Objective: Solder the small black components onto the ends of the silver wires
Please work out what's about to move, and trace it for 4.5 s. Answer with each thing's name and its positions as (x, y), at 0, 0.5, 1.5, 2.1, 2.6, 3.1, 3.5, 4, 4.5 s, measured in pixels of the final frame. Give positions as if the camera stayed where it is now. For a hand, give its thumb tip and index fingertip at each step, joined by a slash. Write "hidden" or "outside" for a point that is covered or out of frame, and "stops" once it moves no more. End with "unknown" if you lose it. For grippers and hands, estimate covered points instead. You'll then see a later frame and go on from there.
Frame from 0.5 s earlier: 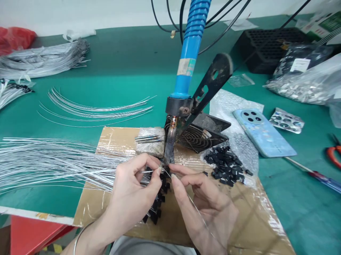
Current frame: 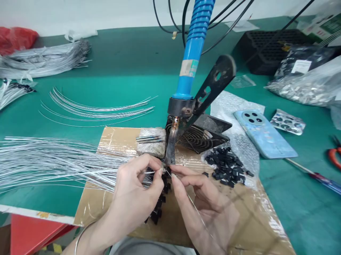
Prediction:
thin solder wire: (193, 205) (193, 205) (193, 205) (193, 205) (227, 200) (257, 195) (249, 191) (245, 191) (212, 222)
pair of silver wires: hidden hidden hidden hidden hidden (106, 115) (92, 114) (82, 111) (73, 160)
small black component: (167, 170) (167, 171) (166, 171) (166, 171) (157, 172) hidden hidden hidden hidden
left hand: (158, 171)/(163, 176) (158, 171)/(163, 178) (158, 172)/(163, 178) (159, 172)/(162, 179) (145, 174)/(152, 177) (132, 119)/(132, 113) (118, 105)/(118, 107) (105, 96)/(107, 100) (116, 187)/(107, 195)

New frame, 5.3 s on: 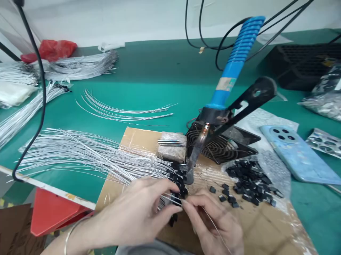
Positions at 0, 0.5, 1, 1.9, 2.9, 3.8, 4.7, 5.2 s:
thin solder wire: (209, 217) (219, 211) (215, 213) (214, 213) (215, 212) (216, 209) (216, 213) (219, 209)
pair of silver wires: (115, 170) (123, 175) (125, 170) (125, 172) stops
left hand: (172, 204)/(177, 194) (179, 195)/(177, 205) (180, 189)/(180, 199) (181, 190)/(175, 199) (178, 190)/(173, 201) (179, 187)/(174, 197) (178, 186)/(176, 196) (177, 189)/(176, 200)
right hand: (185, 204)/(185, 213) (205, 197)/(195, 201) (191, 195)/(185, 196) (188, 198)/(183, 195) (192, 195)/(185, 200) (203, 191)/(186, 186) (187, 195)/(184, 194) (192, 195)/(188, 199)

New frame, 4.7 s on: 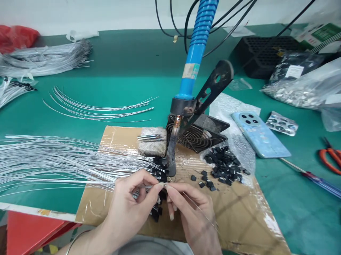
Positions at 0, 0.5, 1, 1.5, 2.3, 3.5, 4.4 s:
thin solder wire: (194, 203) (196, 199) (197, 202) (194, 201) (224, 203) (203, 206) (197, 202)
pair of silver wires: (104, 177) (104, 178) (104, 178) (103, 178) (102, 180) (106, 177) (104, 167)
small black component: (193, 178) (193, 178) (193, 178) (193, 178) (196, 181) (169, 181) (169, 169)
left hand: (159, 183)/(158, 193) (159, 186)/(158, 198) (159, 184)/(158, 195) (159, 182)/(158, 190) (158, 181)/(159, 188) (164, 183)/(164, 192) (163, 168)/(162, 174)
right hand: (168, 190)/(165, 190) (172, 189)/(169, 194) (173, 189)/(167, 192) (184, 187)/(171, 186) (197, 184)/(196, 180) (172, 180)/(169, 181) (180, 183)/(185, 195)

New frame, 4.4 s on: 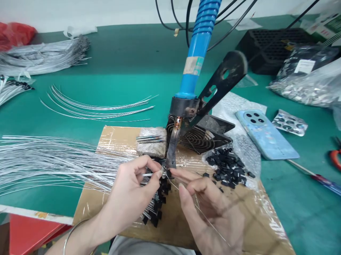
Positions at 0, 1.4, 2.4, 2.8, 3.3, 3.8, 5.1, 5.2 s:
right hand: (180, 188)/(185, 201) (179, 178)/(185, 194) (178, 178)/(184, 192) (177, 182)/(182, 192) stops

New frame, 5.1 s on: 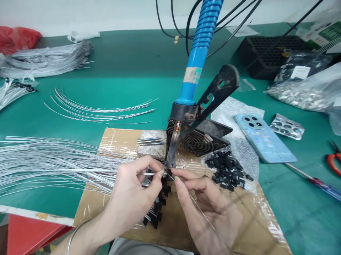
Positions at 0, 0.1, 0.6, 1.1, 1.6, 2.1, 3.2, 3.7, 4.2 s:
thin solder wire: (198, 208) (198, 207) (198, 208) (198, 208) (198, 209) (275, 198) (254, 192) (225, 214) (191, 219)
pair of silver wires: (101, 172) (101, 172) (101, 172) (100, 173) (100, 173) (92, 166) hidden hidden hidden
pair of silver wires: hidden hidden hidden hidden hidden hidden (87, 114) (72, 173) (91, 188)
small black component: (168, 172) (168, 172) (168, 173) (168, 173) (167, 173) (153, 170) hidden hidden hidden
left hand: (160, 172)/(162, 180) (160, 172)/(162, 180) (160, 172)/(162, 179) (161, 174)/(163, 181) (161, 174)/(162, 181) (140, 170)/(145, 174) (106, 102)/(106, 104) (88, 176)/(89, 181) (106, 192)/(106, 199)
right hand: (176, 184)/(180, 194) (177, 183)/(180, 194) (175, 183)/(179, 193) (176, 184)/(178, 192) (175, 185)/(176, 194) (301, 192)/(253, 180) (267, 186)/(235, 185) (198, 200)/(195, 198) (166, 206)/(168, 219)

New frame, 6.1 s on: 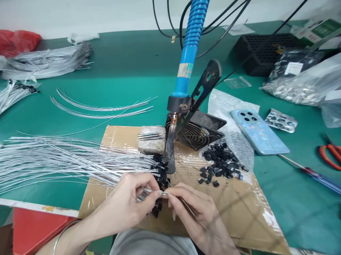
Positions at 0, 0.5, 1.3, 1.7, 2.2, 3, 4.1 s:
thin solder wire: (193, 211) (215, 203) (195, 213) (198, 216) (204, 215) (198, 210) (200, 207)
right hand: (170, 198)/(161, 200) (188, 189)/(180, 189) (172, 197)/(163, 193) (175, 200)/(166, 198) (179, 202)/(170, 198) (170, 193)/(166, 194) (173, 192)/(168, 196)

